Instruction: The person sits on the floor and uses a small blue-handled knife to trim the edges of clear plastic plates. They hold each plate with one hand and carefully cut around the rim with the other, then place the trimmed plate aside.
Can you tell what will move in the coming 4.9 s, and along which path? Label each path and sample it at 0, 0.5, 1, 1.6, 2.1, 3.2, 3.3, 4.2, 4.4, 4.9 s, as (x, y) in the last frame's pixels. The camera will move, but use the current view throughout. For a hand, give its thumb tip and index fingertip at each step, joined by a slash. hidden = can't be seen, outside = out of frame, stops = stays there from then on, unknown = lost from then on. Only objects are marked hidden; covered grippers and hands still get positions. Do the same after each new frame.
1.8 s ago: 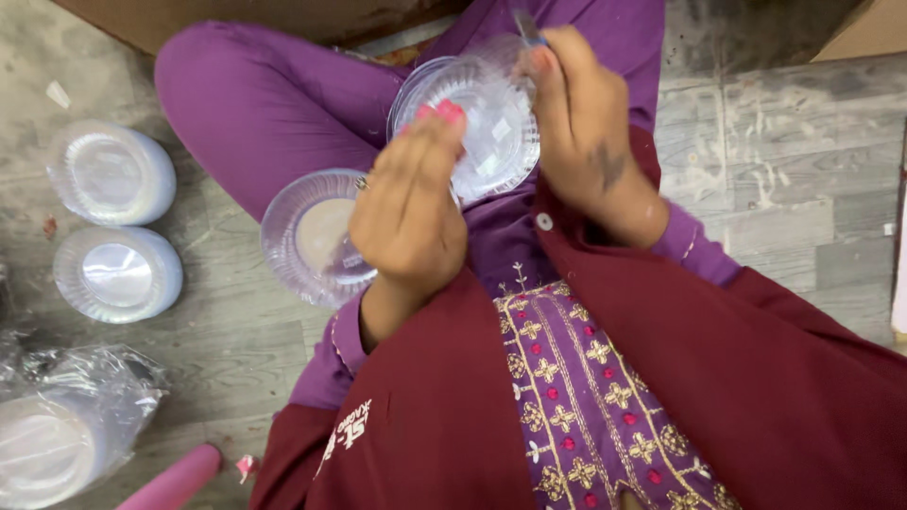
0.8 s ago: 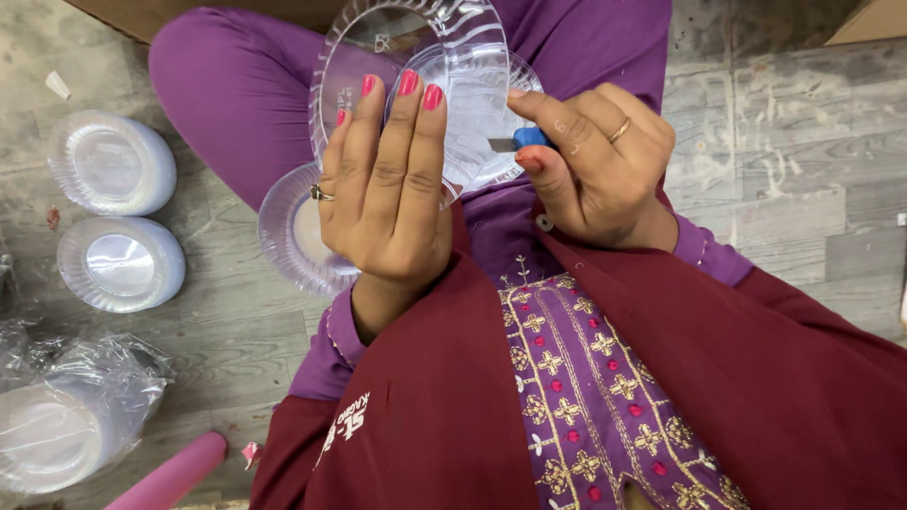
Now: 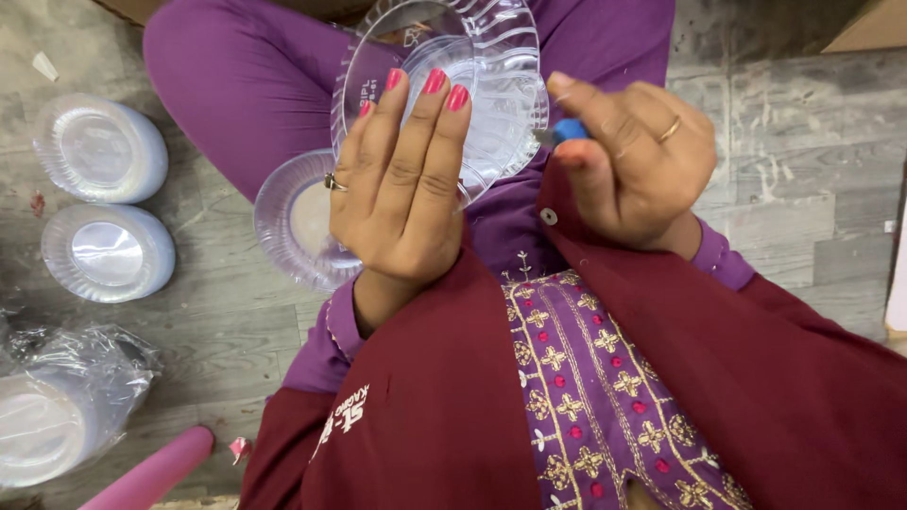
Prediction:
small blue-handled knife: (567, 132) (559, 131) (660, 16) (568, 135) (569, 126) (681, 36) (668, 21) (579, 70) (528, 159) (596, 98)
clear plastic plate: (437, 99) (434, 98) (450, 105) (441, 107) (446, 101) (475, 105) (475, 105) (452, 100) (438, 95) (438, 92)
left hand: (432, 139)/(447, 90) (430, 138)/(446, 85) (448, 137)/(462, 104) (439, 153)/(456, 100) (441, 154)/(460, 103) (482, 146)/(499, 116) (488, 150)/(507, 117) (462, 139)/(477, 103) (447, 135)/(461, 90) (440, 132)/(459, 77)
right hand: (563, 140)/(569, 76) (535, 144)/(563, 70) (634, 32)/outside (543, 156)/(572, 78) (545, 143)/(575, 69) (722, 28)/(672, 40) (695, 25)/(655, 28) (574, 92)/(576, 72) (540, 149)/(547, 125) (574, 114)/(580, 90)

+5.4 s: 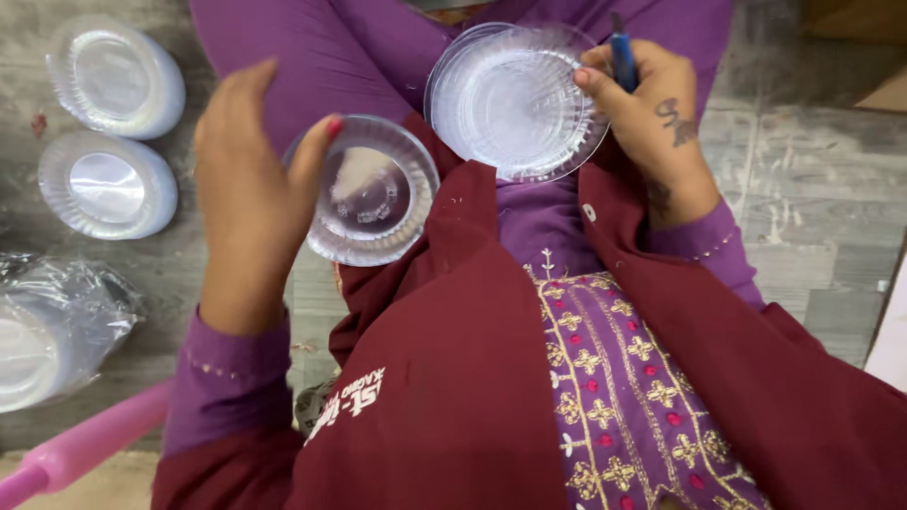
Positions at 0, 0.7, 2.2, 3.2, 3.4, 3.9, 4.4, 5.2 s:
small blue-handled knife: (622, 60) (624, 50) (613, 168) (630, 199) (627, 196) (580, 150) hidden hidden
clear plastic plate: (363, 190) (363, 183) (503, 199) (526, 224) (524, 220) (527, 189) (511, 161) (491, 125)
left hand: (347, 117)/(276, 54) (339, 159)/(317, 123) (473, 143)/(482, 137) (503, 177)/(518, 168) (494, 181)/(506, 178) (468, 138)/(474, 136) unknown
right hand: (580, 69)/(587, 56) (569, 85)/(587, 37) (615, 186)/(583, 148) (635, 207)/(586, 181) (631, 203)/(580, 178) (589, 161)/(547, 112) (550, 137)/(523, 94) (559, 150)/(529, 124)

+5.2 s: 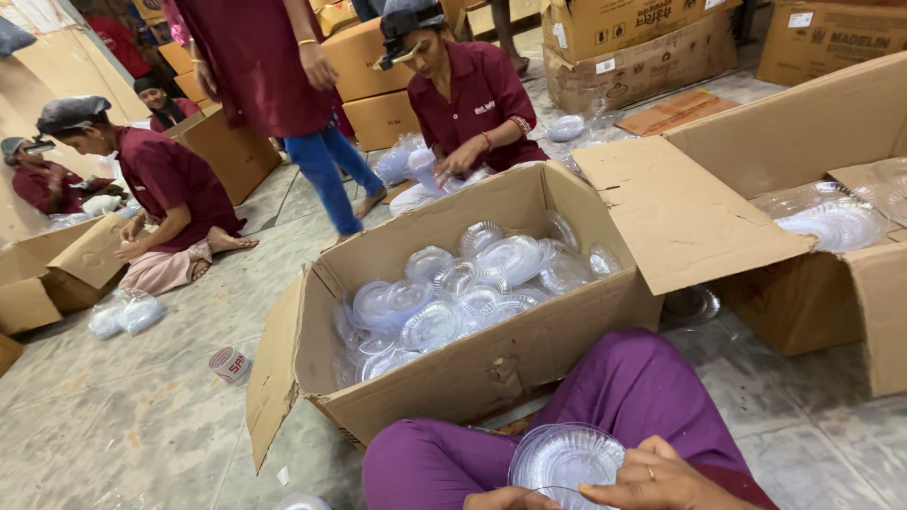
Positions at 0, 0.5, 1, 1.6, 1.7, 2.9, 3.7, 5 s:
small blue-handled knife: hidden (659, 505) outside outside outside outside outside (670, 502)
clear plastic plate: (560, 503) outside outside outside outside outside outside outside
left hand: (552, 508)/(554, 505) outside outside outside outside outside outside outside
right hand: outside/(591, 494) outside/(622, 479) outside outside outside outside outside outside/(664, 507)

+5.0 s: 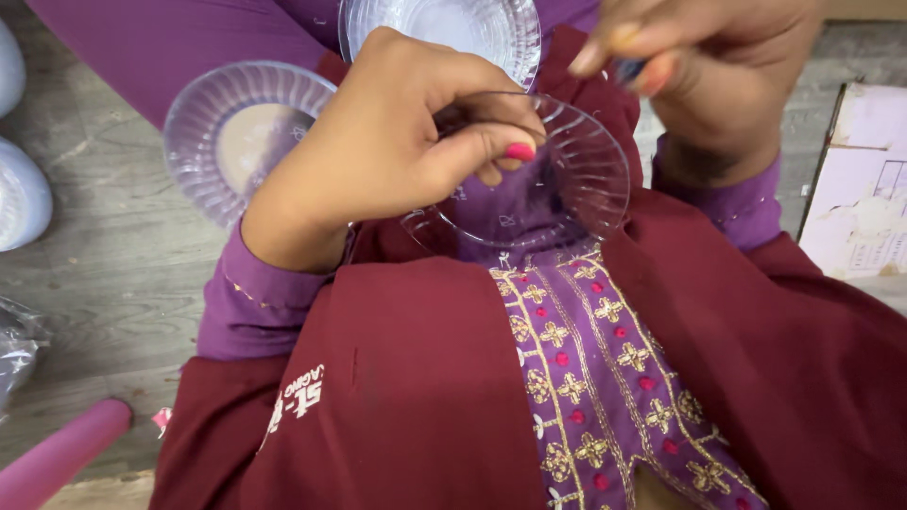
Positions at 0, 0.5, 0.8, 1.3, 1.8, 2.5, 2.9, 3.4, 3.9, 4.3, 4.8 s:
small blue-handled knife: (629, 68) (661, 68) (615, 45) (556, 14) (583, 39) (551, 136) (550, 153) (544, 141) (566, 162) (562, 157) (572, 163)
clear plastic plate: (510, 178) (479, 129) (467, 90) (452, 41) stops
clear plastic plate: (255, 147) (255, 147) (255, 147) (281, 150) (381, 72) (401, 173) (425, 178) (462, 201) (458, 194) (462, 194) (470, 199)
left hand: (513, 135)/(528, 129) (455, 49)/(437, 56) (221, 82)/(149, 44) (316, 157)/(253, 108) (295, 58)/(266, 21) (367, 111)/(374, 91) (399, 124)/(409, 107) (440, 148)/(451, 132) (438, 147)/(447, 131) (445, 148)/(454, 132) (456, 150)/(465, 134)
right hand: (627, 105)/(611, 73) (571, 90)/(566, 84) unknown

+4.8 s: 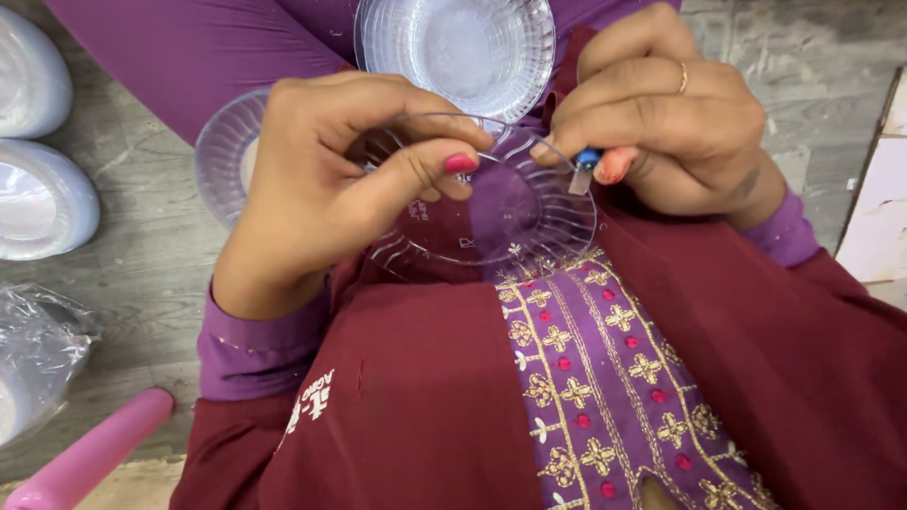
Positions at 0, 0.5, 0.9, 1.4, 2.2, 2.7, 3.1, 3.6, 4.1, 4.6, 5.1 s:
small blue-handled knife: (585, 159) (578, 151) (600, 157) (588, 156) (581, 145) (569, 112) (621, 67) (671, 24) (604, 78) (579, 170) (574, 176)
clear plastic plate: (475, 201) (483, 208) (485, 207) (485, 207) (494, 205) (499, 198) (485, 47) (527, 13) (428, 148) (456, 182) (456, 188)
left hand: (463, 148)/(473, 131) (478, 155)/(491, 141) (471, 152)/(492, 140) (475, 155)/(493, 142) (477, 148)/(502, 137) (488, 141)/(506, 130) outside (429, 52)/outside (418, 69)/(419, 65) (474, 117)/(469, 121) (472, 114)/(469, 124)
right hand: (585, 188)/(550, 142) (569, 180)/(541, 129) (591, 189)/(562, 141) (580, 185)/(553, 136) (579, 168)/(557, 120) (581, 103)/(567, 84) (582, 4)/outside (586, 14)/outside (597, 106)/(564, 34) (573, 199)/(549, 156) (565, 197)/(546, 159)

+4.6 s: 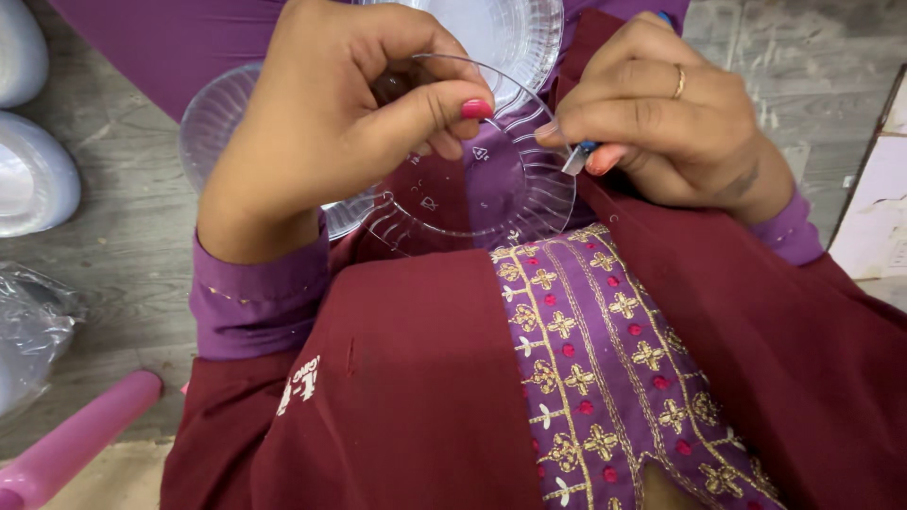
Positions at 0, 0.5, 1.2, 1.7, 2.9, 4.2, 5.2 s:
small blue-handled knife: (585, 147) (580, 153) (577, 152) (575, 146) (588, 142) (637, 53) (563, 106)
clear plastic plate: (456, 159) (456, 164) (459, 169) (465, 176) (484, 180) (494, 167) (476, 175)
left hand: (478, 88)/(472, 92) (475, 85)/(472, 96) (479, 94)/(475, 101) (492, 106)/(487, 111) (532, 133)/(520, 117) (513, 136)/(481, 116) (501, 122)/(467, 103)
right hand: (578, 178)/(554, 132) (571, 175)/(552, 136) (578, 170)/(555, 136) (567, 163)/(552, 129) (593, 158)/(570, 128) (552, 137)/(539, 114) (529, 146)/(506, 89)

